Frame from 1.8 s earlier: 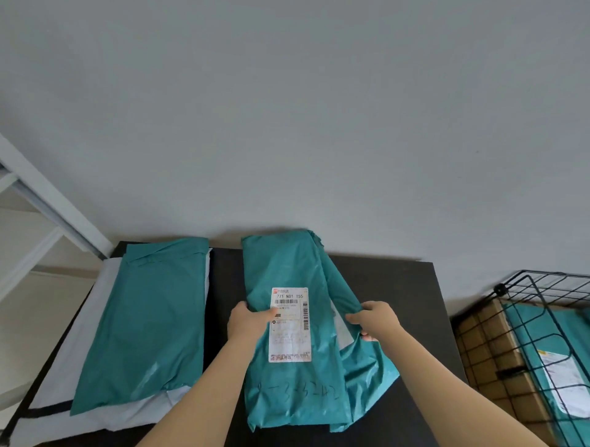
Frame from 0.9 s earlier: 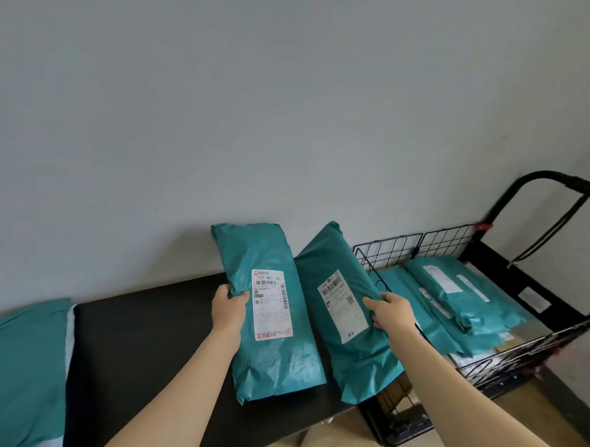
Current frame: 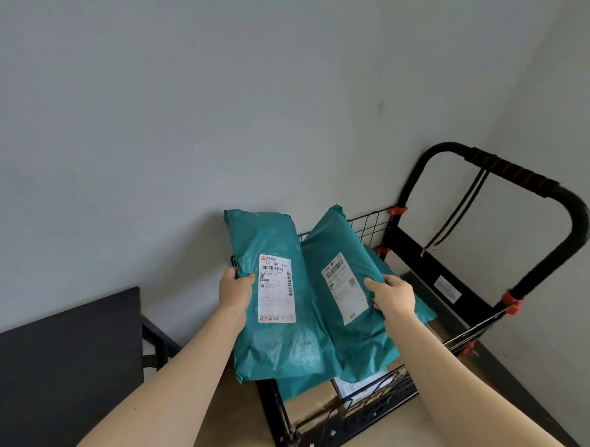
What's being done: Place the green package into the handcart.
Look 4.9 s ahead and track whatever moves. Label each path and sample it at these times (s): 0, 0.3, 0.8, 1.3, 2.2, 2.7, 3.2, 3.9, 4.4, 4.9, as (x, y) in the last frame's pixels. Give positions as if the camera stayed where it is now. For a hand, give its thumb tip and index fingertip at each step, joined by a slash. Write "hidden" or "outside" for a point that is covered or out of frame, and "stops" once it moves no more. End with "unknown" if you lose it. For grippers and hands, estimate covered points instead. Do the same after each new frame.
green package with red-marked label: (276, 295) (291, 300) (298, 323) (302, 322) (297, 307) stops
green package with white label: (346, 293) (349, 291) (345, 308) (343, 312) (338, 307) stops
left hand: (251, 274)/(249, 269) (270, 283)/(269, 281) (284, 322)/(259, 311) (306, 338)/(291, 299) (301, 321)/(289, 298) (256, 327)/(250, 300) outside outside outside outside
right hand: (368, 278)/(367, 281) (367, 282)/(371, 282) (367, 290)/(369, 286) (351, 301)/(340, 280) (342, 282)/(335, 267) (288, 306)/(277, 299) outside/(103, 446) outside outside outside

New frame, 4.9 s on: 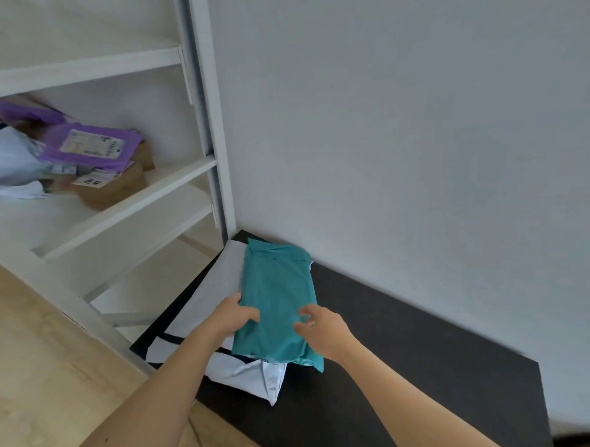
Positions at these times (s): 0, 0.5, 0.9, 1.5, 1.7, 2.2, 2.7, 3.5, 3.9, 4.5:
green package with yellow-marked label: (277, 302) (323, 313) (383, 353) outside outside outside outside outside outside outside
left hand: (260, 319)/(258, 304) (331, 334)/(347, 317) (347, 326)/(331, 310) outside outside outside outside outside outside outside
right hand: (296, 320)/(297, 308) (351, 318)/(341, 304) (428, 371)/(408, 350) outside outside outside outside outside outside outside

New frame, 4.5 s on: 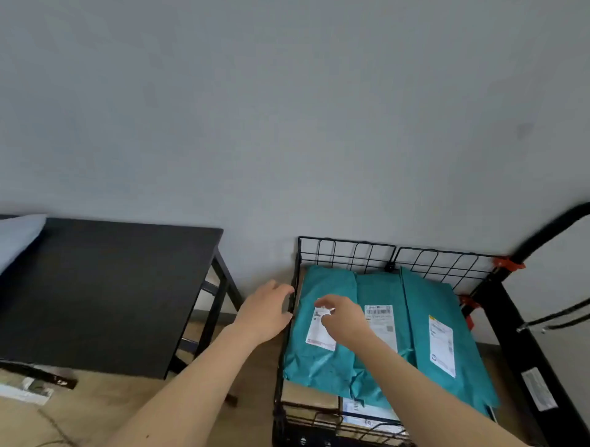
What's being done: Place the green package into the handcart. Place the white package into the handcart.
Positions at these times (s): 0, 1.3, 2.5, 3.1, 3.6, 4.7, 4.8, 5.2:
white plastic package: (17, 238) (17, 238) outside outside (63, 214) (279, 292) (302, 298) (375, 294)
left hand: (292, 308)/(295, 283) outside outside outside outside (222, 250)/(212, 215) (251, 254)/(240, 219) (342, 258)/(324, 229)
right hand: (330, 316)/(314, 302) (24, 276)/(17, 271) outside outside (64, 211)/(100, 214) (348, 342)/(376, 318) (376, 346)/(402, 323) (451, 333)/(468, 316)

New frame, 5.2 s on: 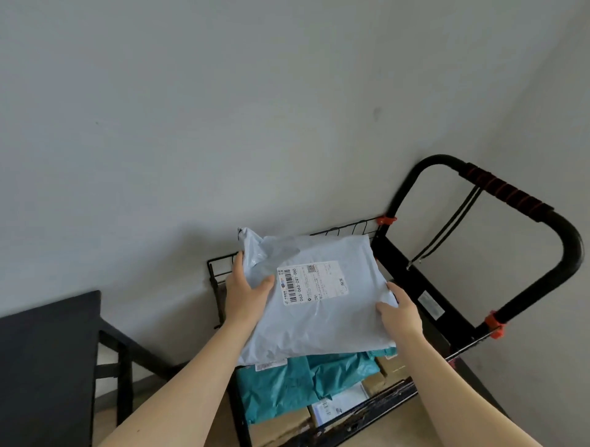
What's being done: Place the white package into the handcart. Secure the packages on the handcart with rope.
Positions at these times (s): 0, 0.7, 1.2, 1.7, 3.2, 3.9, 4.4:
white plastic package: (313, 295) (329, 304) (327, 304) stops
black and red bungee rope: (452, 222) (452, 222) (452, 222) (452, 222) (452, 222) (465, 204) (511, 142)
left hand: (272, 273)/(240, 247) (290, 300)/(259, 291) (339, 324)/(318, 281) (336, 324)/(317, 278) (441, 199)/(436, 185) (459, 210)/(465, 209) (473, 202)/(473, 204)
right hand: (383, 300)/(388, 279) (361, 296)/(363, 270) (349, 319)/(337, 279) (342, 320)/(334, 280) (468, 160)/(453, 156) (484, 166)/(473, 192) (541, 113)/(528, 106)

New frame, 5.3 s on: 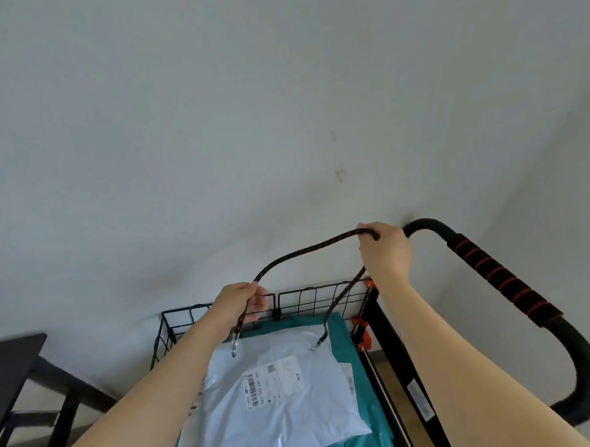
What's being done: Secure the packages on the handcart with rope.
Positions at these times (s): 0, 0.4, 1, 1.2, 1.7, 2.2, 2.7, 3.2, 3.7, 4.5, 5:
black and red bungee rope: (323, 244) (275, 213) (286, 279) (284, 280) (282, 306) (281, 311) (275, 309) (271, 337) (272, 349) (286, 361) (277, 357)
left hand: (255, 284)/(267, 295) (248, 257)/(259, 259) (233, 288)/(237, 291) (233, 305)/(238, 306) (245, 320)/(246, 312) (241, 326)/(245, 307) (243, 340)/(246, 321) (245, 331)/(247, 315) (263, 313)/(262, 317) (267, 316)/(268, 312) (263, 315)/(262, 313)
right hand: (365, 225)/(355, 226) (262, 291)/(267, 290) (265, 293)/(268, 294) (268, 292)/(270, 295) (264, 306)/(262, 304) (266, 304)/(266, 308) (272, 319)/(265, 315) (271, 316)/(266, 308) (274, 319)/(265, 307) (278, 321)/(268, 312) (277, 325)/(269, 324)

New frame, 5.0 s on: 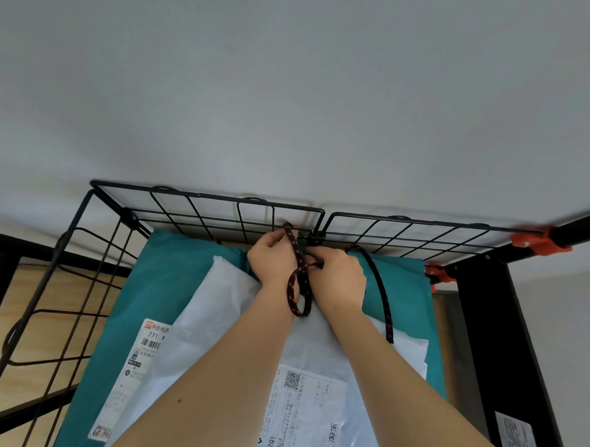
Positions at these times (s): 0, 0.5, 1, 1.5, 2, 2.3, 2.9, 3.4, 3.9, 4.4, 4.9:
black and red bungee rope: (300, 277) (302, 278) (305, 280) (306, 278) (307, 279) (307, 281) (315, 253) (312, 326) (312, 394) (297, 370) (293, 352)
left hand: (294, 231)/(292, 228) (293, 233)/(290, 229) (287, 232)/(290, 230) (291, 232)/(290, 230) (276, 240)/(275, 237) (286, 240)/(294, 249) (276, 316)/(275, 326) outside outside outside outside
right hand: (314, 258)/(300, 248) (311, 260)/(297, 241) (310, 260)/(297, 250) (334, 262)/(334, 235) (335, 269)/(335, 246) (335, 271)/(334, 239) (388, 307)/(380, 298) outside outside outside outside

